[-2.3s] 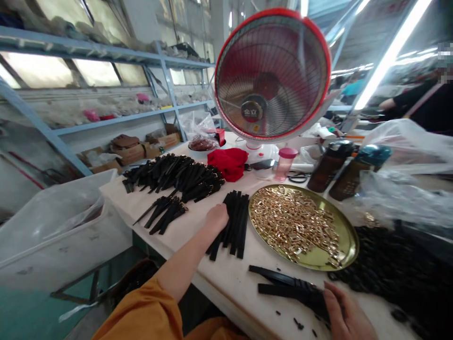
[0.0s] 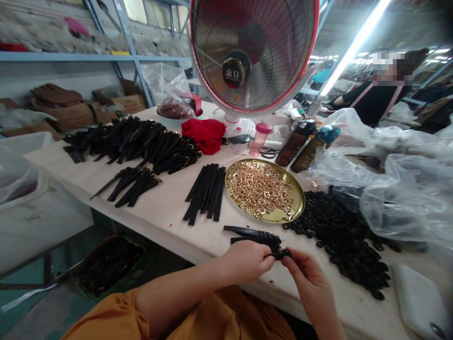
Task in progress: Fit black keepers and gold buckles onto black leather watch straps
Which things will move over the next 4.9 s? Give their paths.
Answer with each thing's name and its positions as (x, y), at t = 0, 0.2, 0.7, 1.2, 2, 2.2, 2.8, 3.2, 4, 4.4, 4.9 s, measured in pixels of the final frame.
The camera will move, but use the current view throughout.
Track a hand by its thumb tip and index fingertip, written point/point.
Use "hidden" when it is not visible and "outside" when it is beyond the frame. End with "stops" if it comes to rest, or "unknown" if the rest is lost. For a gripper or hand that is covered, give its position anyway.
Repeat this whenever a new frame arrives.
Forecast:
black leather strap: (258, 257) (259, 258) (264, 263) (270, 258) (246, 237) (252, 236) (249, 246) (256, 245) (247, 256) (247, 255) (259, 261)
black keeper loop: (285, 252) (283, 260) (284, 263) (275, 256) hidden hidden hidden hidden hidden hidden hidden
gold buckle: hidden hidden hidden hidden (279, 212) (272, 225) (266, 255) (275, 251) (273, 257) (279, 253) (267, 255)
left hand: (273, 260)/(267, 264) (268, 262)/(265, 267) (278, 265)/(274, 274) (271, 262)/(278, 240) (259, 223)/(257, 229) (269, 222)/(264, 224) (266, 247)/(264, 246) (268, 249)/(268, 248) (268, 261)/(266, 264) (266, 261)/(265, 264) (273, 263)/(268, 267)
right hand: (286, 260)/(287, 253) (286, 263)/(285, 259) (289, 261)/(287, 263) (280, 257)/(274, 255) (280, 211)/(281, 217) (278, 223)/(272, 225) (264, 259)/(265, 253) (270, 257)/(270, 244) (281, 252)/(277, 248) (282, 252)/(279, 245) (278, 255)/(278, 269)

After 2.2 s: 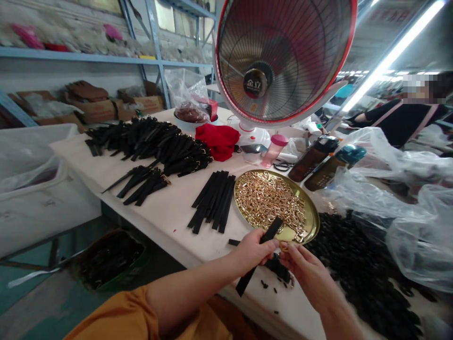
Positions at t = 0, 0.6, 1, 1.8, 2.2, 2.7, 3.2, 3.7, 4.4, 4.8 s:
black leather strap: (259, 255) (255, 266) (263, 267) (252, 277) (252, 276) (265, 285) (268, 286) (263, 270) (260, 265) (253, 268)
gold buckle: (282, 246) (273, 280) (284, 278) (281, 283) (288, 280) (275, 280) (278, 283) hidden hidden hidden
black keeper loop: hidden hidden hidden hidden hidden hidden hidden hidden (305, 264) (307, 274)
left hand: (280, 243)/(274, 244) (274, 271)/(271, 268) (276, 274)/(276, 271) (275, 288)/(272, 290) (273, 288)/(271, 289) (281, 291)/(274, 294) (283, 295)/(276, 303) (281, 277)/(282, 279) (277, 271)/(277, 274) (271, 272)/(269, 274)
right hand: (290, 246)/(282, 246) (272, 286)/(273, 277) (279, 284)/(279, 268) (291, 280)/(286, 273) (292, 280)/(288, 270) (287, 283)/(285, 298) (283, 287)/(282, 287) (304, 263)/(299, 261) (309, 263)/(304, 257) (312, 272)/(312, 263)

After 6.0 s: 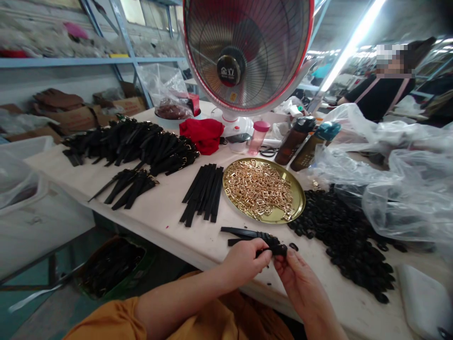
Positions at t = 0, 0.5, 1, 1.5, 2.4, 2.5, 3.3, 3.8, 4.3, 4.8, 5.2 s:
black leather strap: (253, 255) (250, 261) (259, 260) (251, 262) (256, 268) (257, 267) (258, 277) (261, 283) stops
gold buckle: hidden (271, 259) (270, 258) (273, 262) (285, 268) (285, 266) (292, 284) (296, 293) stops
black keeper loop: (282, 249) (279, 259) (275, 261) (273, 269) (267, 269) (268, 268) (267, 278) (269, 286) stops
left hand: (269, 254)/(269, 260) (270, 264)/(268, 268) (267, 264)/(274, 251) (267, 267)/(268, 252) (262, 276)/(259, 270) (263, 276)/(260, 269) (262, 280)/(272, 279) (264, 289)/(272, 289) (266, 285)/(273, 281) (263, 296)/(256, 301) (263, 296)/(259, 308)
right hand: (288, 249)/(284, 247) (284, 257)/(283, 253) (279, 259)/(276, 257) (277, 265)/(267, 259) (272, 265)/(275, 275) unknown

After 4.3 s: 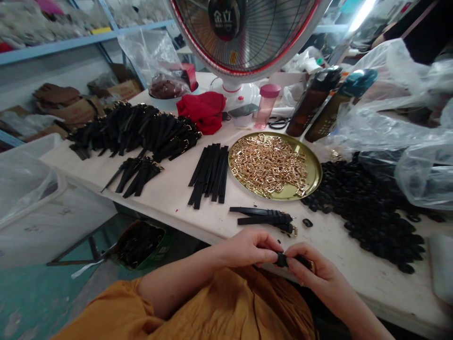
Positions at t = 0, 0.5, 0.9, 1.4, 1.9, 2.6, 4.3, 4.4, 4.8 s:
black strap with gold buckle: (265, 221) (265, 221) (265, 221) (265, 221) (265, 221) (265, 221) (148, 183) (148, 178) (151, 178)
bunch of buckled black straps: (260, 212) (260, 212) (260, 212) (260, 212) (260, 212) (260, 212) (145, 181) (146, 176) (146, 174)
black leather strap: (274, 258) (271, 256) (272, 258) (271, 262) (271, 267) (275, 261) (150, 185) (150, 180) (156, 179)
gold buckle: (311, 266) (309, 264) (310, 266) (307, 271) (307, 274) (310, 270) hidden hidden hidden
left hand: (278, 260)/(285, 256) (275, 270)/(268, 274) (274, 270)/(271, 280) (278, 264)/(265, 278) (276, 267)/(270, 281) (284, 273)/(273, 278) (164, 183)/(158, 168) (161, 178)/(157, 166) (209, 170)/(209, 167)
right hand: (288, 259)/(286, 261) (288, 256)/(286, 251) (290, 255)/(287, 248) (289, 258)/(283, 249) (288, 263)/(281, 251) (294, 258)/(287, 246) unknown

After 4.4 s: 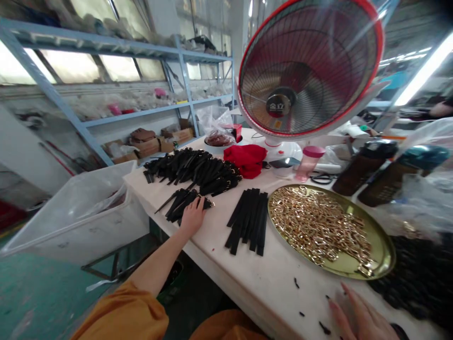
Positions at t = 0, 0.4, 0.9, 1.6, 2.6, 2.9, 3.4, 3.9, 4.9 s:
black leather strap: hidden hidden hidden (321, 306) (334, 335) (327, 312) outside outside (306, 311)
black keeper loop: hidden hidden hidden (435, 314) (419, 312) (381, 329) outside (353, 328) (348, 338)
left hand: (204, 209)/(203, 197) (250, 212)/(249, 208) (254, 211)/(255, 208) (345, 310)/(351, 307) (353, 335)/(362, 323) (331, 299)/(326, 286) outside outside/(356, 328) (324, 314)/(323, 316)
right hand: (336, 306)/(344, 285) (332, 304)/(331, 286) (314, 297)/(315, 276) (447, 322)/(439, 313) (420, 321)/(426, 319) (391, 336)/(378, 319) outside/(374, 324) outside/(349, 325) outside/(346, 339)

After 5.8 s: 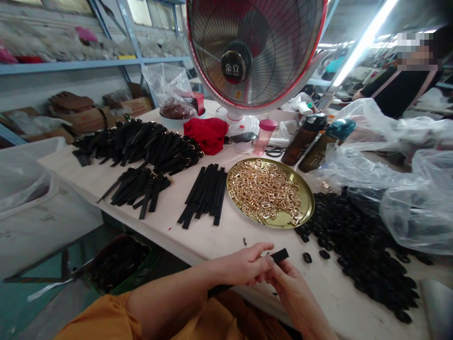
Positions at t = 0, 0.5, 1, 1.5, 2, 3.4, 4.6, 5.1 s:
black leather strap: (251, 270) (238, 252) (247, 253) (252, 268) (257, 266) (255, 273) (257, 272) (263, 261)
gold buckle: hidden (270, 218) (273, 243) (275, 259) (271, 265) (268, 270) (264, 269) (270, 258)
left hand: (272, 260)/(275, 248) (255, 233)/(257, 242) (271, 247)/(267, 245) (273, 252)/(271, 258) (268, 271)/(267, 279) (269, 274)/(263, 276) (267, 276)/(263, 277) (278, 269)/(267, 268)
right hand: (271, 260)/(266, 267) (271, 213)/(278, 216) (268, 251)/(270, 238) (280, 257)/(282, 248) (276, 267)/(271, 257) (278, 266)/(275, 271) (271, 268)/(266, 271) (282, 268)/(276, 273)

